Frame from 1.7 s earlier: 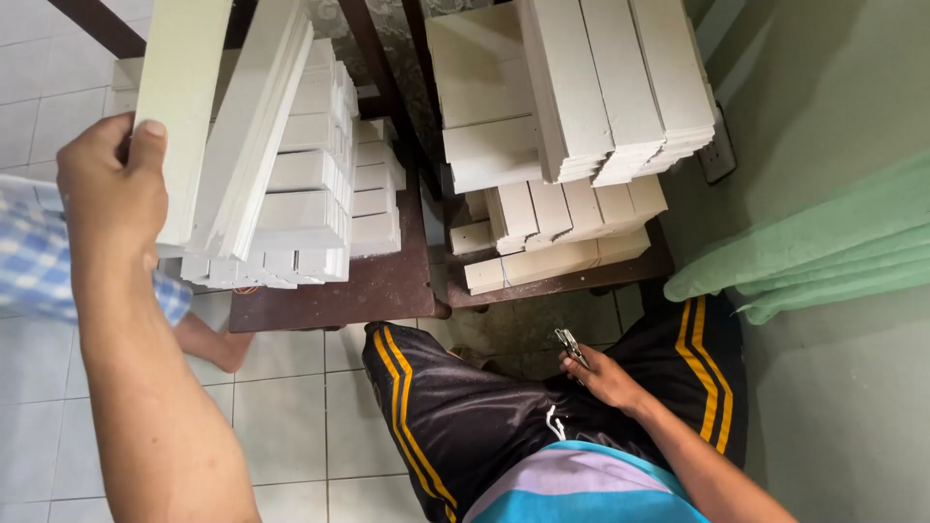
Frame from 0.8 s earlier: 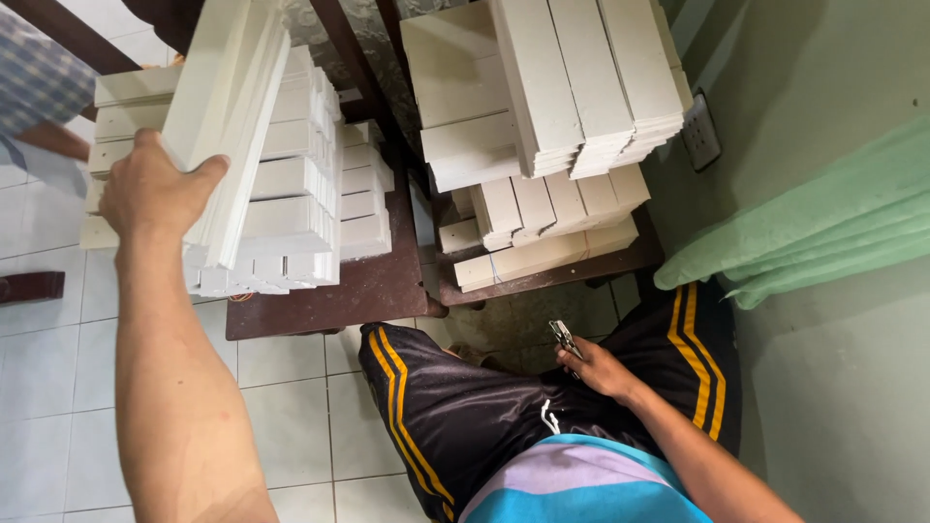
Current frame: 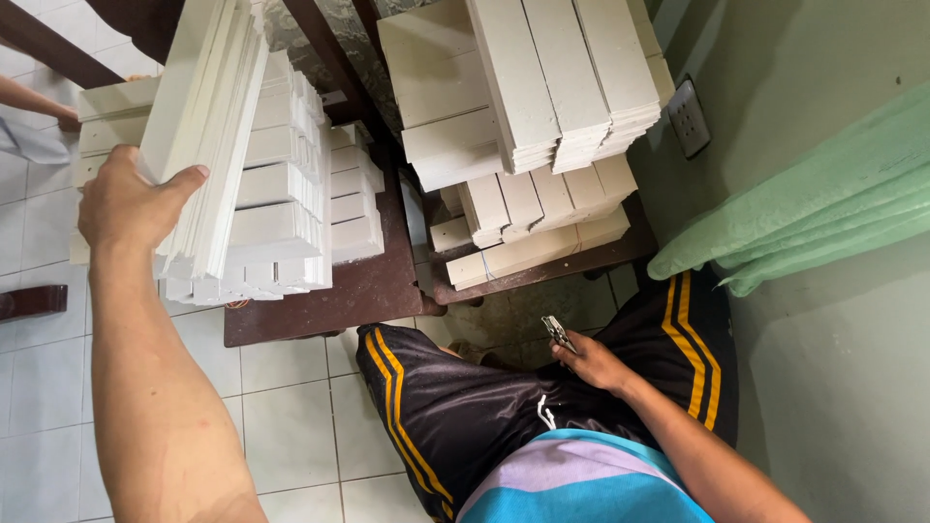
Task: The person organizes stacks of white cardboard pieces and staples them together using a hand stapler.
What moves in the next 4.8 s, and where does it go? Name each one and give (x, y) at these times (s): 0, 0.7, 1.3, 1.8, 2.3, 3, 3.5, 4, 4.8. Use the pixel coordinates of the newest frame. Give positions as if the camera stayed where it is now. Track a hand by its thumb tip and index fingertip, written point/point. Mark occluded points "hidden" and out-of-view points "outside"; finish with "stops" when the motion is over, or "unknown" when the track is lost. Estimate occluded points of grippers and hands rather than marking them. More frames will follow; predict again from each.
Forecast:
thick bundle of white cardboard strips: (215, 128) (203, 137) (184, 158) (173, 173) (167, 180) (198, 217) (317, 353) (347, 364) (336, 320)
metal plier-style hand punch: (559, 336) (569, 269) (609, 146) (645, 39) stops
left hand: (200, 167)/(150, 173) (139, 152)/(120, 149) (83, 225)/(131, 218) (120, 212)/(152, 208) (138, 197)/(164, 198) (223, 291)/(212, 260) (333, 425)/(304, 344) (368, 401)/(337, 330) (354, 350)/(344, 298)
right hand: (554, 349)/(554, 351) (569, 292)/(582, 286) unknown

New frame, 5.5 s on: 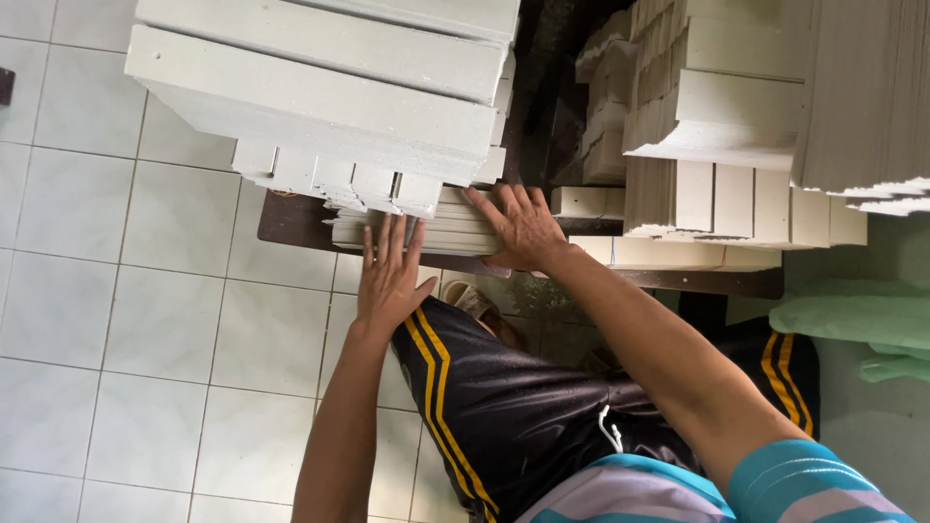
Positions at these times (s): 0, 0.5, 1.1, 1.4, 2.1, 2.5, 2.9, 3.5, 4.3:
thick bundle of white cardboard strips: (433, 224) (433, 231) (437, 232) (440, 232) (488, 276) (572, 252) (543, 245) (512, 229) (489, 247)
left hand: (431, 278)/(423, 221) (453, 269)/(441, 199) (462, 271)/(447, 195) (462, 272)/(447, 196) (479, 305)/(475, 234) (571, 297)/(518, 234) (535, 261)/(486, 205) (544, 267)/(468, 193) (530, 280)/(462, 197)
right hand: (489, 264)/(469, 191) (489, 277)/(468, 204) (464, 287)/(456, 215) (478, 289)/(474, 216) (568, 322)/(536, 272) (659, 403)/(662, 226) (571, 335)/(554, 199) (546, 339)/(570, 166) (487, 350)/(453, 203)

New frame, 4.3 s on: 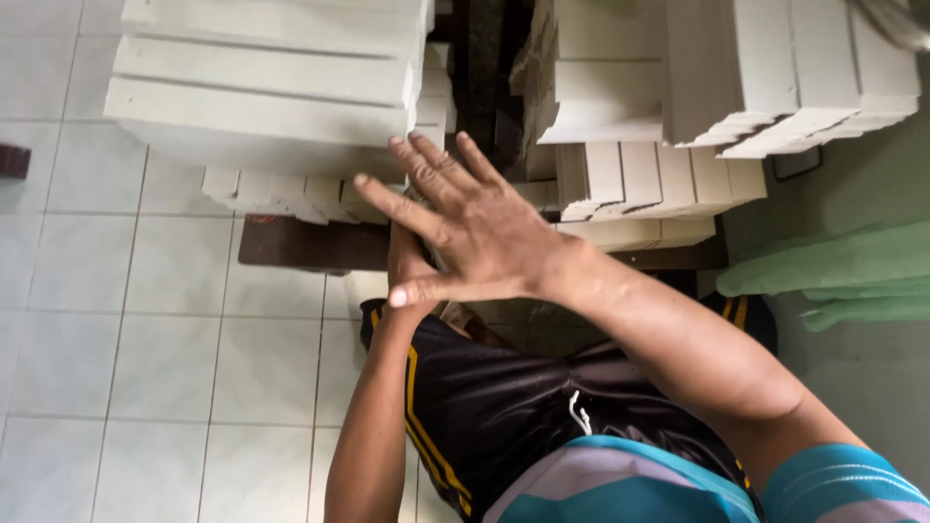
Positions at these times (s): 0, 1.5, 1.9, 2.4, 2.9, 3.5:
thick bundle of white cardboard strips: (430, 232) (395, 253) (396, 241) (398, 234) (397, 231) (402, 251)
left hand: (471, 259)/(400, 190) (402, 285)/(386, 223) (399, 280)/(359, 224) (388, 276)/(351, 224) (402, 264)/(363, 216) (386, 288)/(343, 247)
right hand: (394, 293)/(359, 175) (459, 280)/(419, 221) (460, 271)/(426, 210) (462, 263)/(432, 198) (447, 263)/(434, 193) (458, 291)/(438, 234)

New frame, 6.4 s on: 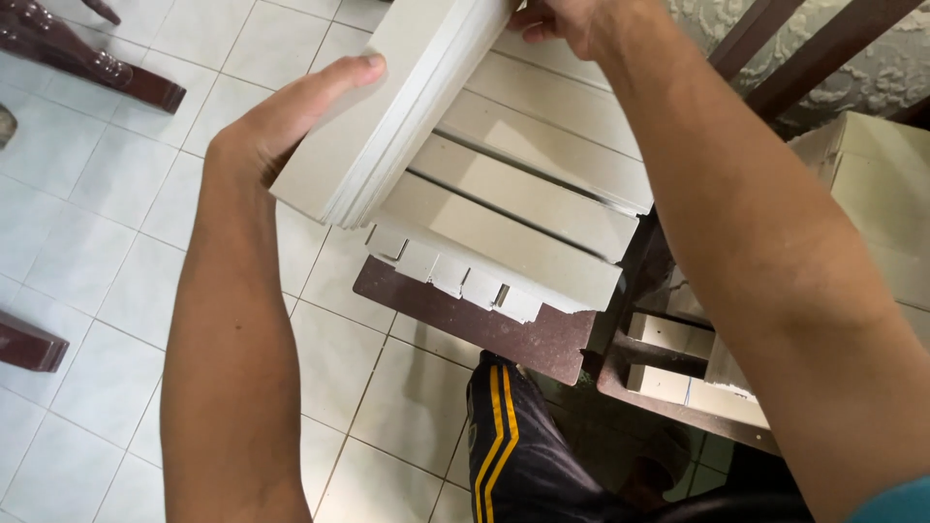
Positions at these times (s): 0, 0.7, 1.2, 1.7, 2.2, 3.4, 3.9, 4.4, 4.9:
thick bundle of white cardboard strips: (407, 87) (417, 79) (424, 82) (409, 95) (439, 71) stops
left hand: (388, 60)/(368, 63) (400, 73)/(385, 90) (446, 27)/(409, 44) (450, 49)/(429, 62) (464, 136)/(369, 24) (557, 262)/(544, 238) (593, 509)/(579, 464) (336, 303)/(267, 259) (357, 214)/(281, 195)

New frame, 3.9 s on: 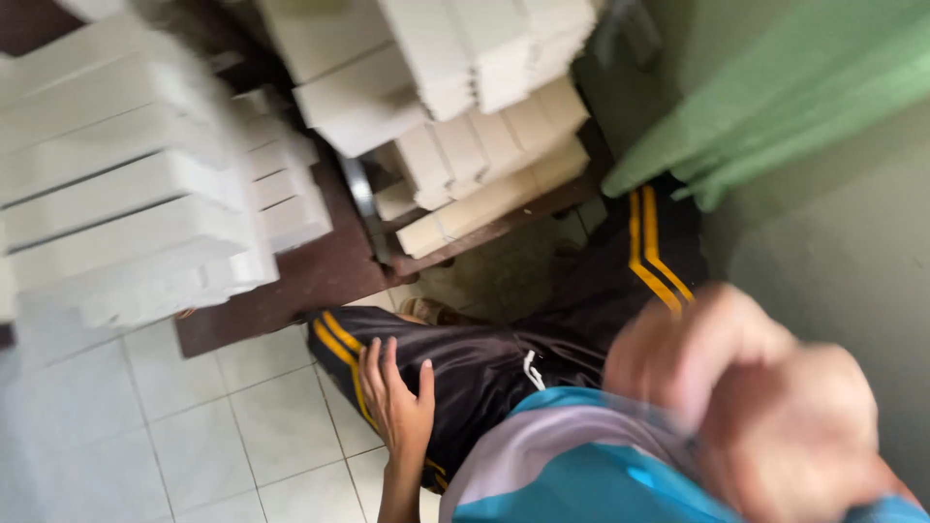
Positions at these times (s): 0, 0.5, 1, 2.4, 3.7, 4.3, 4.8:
stack of cream cardboard strips: (429, 36) (429, 36) (429, 36) outside outside outside outside
left hand: (416, 360)/(381, 339) outside outside (432, 62)/(385, 89) (397, 116)/(329, 77) (448, 34)/outside (411, 34)/outside
right hand: (749, 414)/(742, 445) (671, 261)/(679, 244) (655, 250)/(666, 233) (649, 239)/(663, 225) stops

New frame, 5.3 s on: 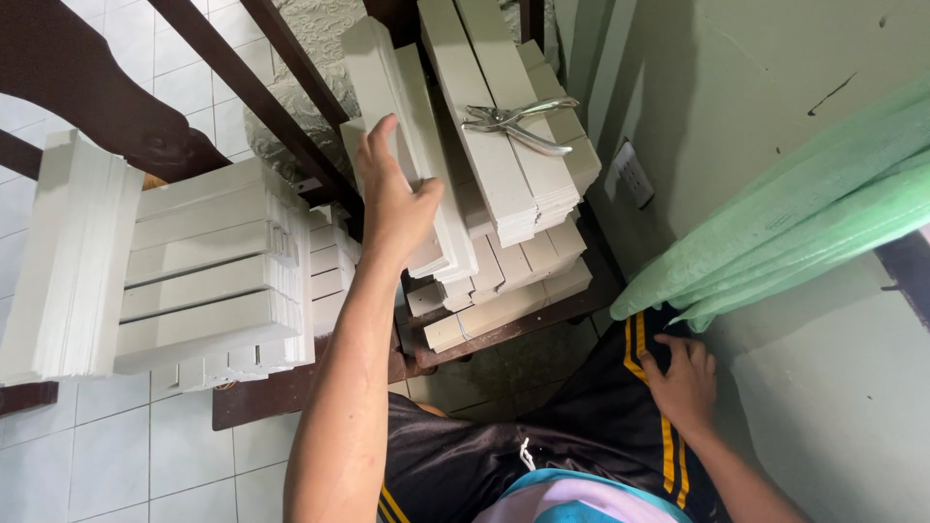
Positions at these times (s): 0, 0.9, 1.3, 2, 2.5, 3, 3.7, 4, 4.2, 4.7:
metal plier-style hand punch: (514, 122) (514, 122) (514, 122) (514, 122) (514, 122) (527, 128) (606, 308) (588, 397) (594, 389) (565, 398)
thin bundle of cream cardboard strips: (389, 145) (360, 331) (411, 346) (449, 329) (446, 332) (441, 334) (442, 333) (452, 331) stops
left hand: (427, 187)/(393, 118) (421, 385)/(376, 348) (448, 367)/(405, 347) (474, 347)/(483, 338) (468, 357)/(478, 342) (460, 366)/(476, 346) (462, 362)/(480, 347) (474, 355)/(489, 344) stops
right hand: (643, 356)/(657, 338) (456, 443)/(446, 379) (461, 416)/(453, 377) (503, 344)/(496, 332) (507, 150)/(518, 105) (531, 142)/(534, 93) (629, 313)/(596, 329) (607, 410)/(562, 390) (594, 421)/(566, 396) (555, 409)/(558, 413)

